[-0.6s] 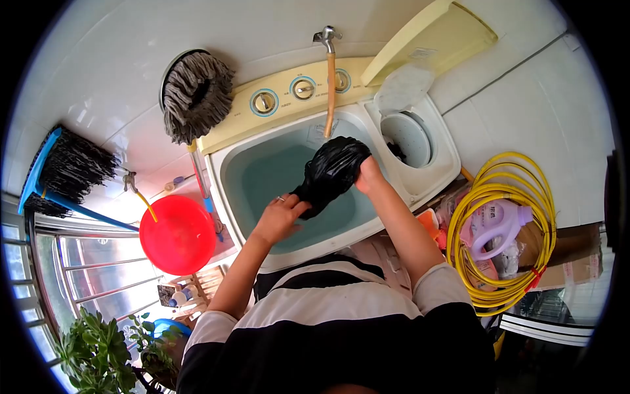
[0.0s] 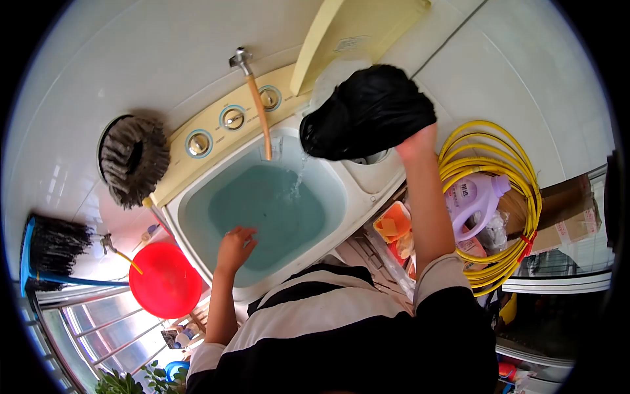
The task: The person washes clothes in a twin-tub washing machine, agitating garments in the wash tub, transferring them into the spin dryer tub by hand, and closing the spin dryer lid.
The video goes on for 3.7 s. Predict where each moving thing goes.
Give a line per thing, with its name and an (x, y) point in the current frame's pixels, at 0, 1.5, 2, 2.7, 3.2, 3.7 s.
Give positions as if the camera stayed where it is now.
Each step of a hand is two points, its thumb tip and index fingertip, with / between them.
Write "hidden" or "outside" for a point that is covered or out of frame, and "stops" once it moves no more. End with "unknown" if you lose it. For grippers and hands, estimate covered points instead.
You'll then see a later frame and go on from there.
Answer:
wet black garment: (369, 113) (362, 134) hidden hidden hidden hidden
yellow spin dryer lid: (356, 34) (383, 47) (359, 126) stops
left hand: (255, 242)/(255, 234) (340, 73)/(336, 50) (312, 190)/(322, 182) (189, 245)/(183, 231) (188, 245)/(184, 232) (194, 243)/(190, 233)
right hand: (417, 94)/(396, 79) (393, 155)/(388, 145) (392, 195)/(409, 176) (263, 95)/(276, 101) (280, 105)/(279, 116) (370, 161)/(377, 148)

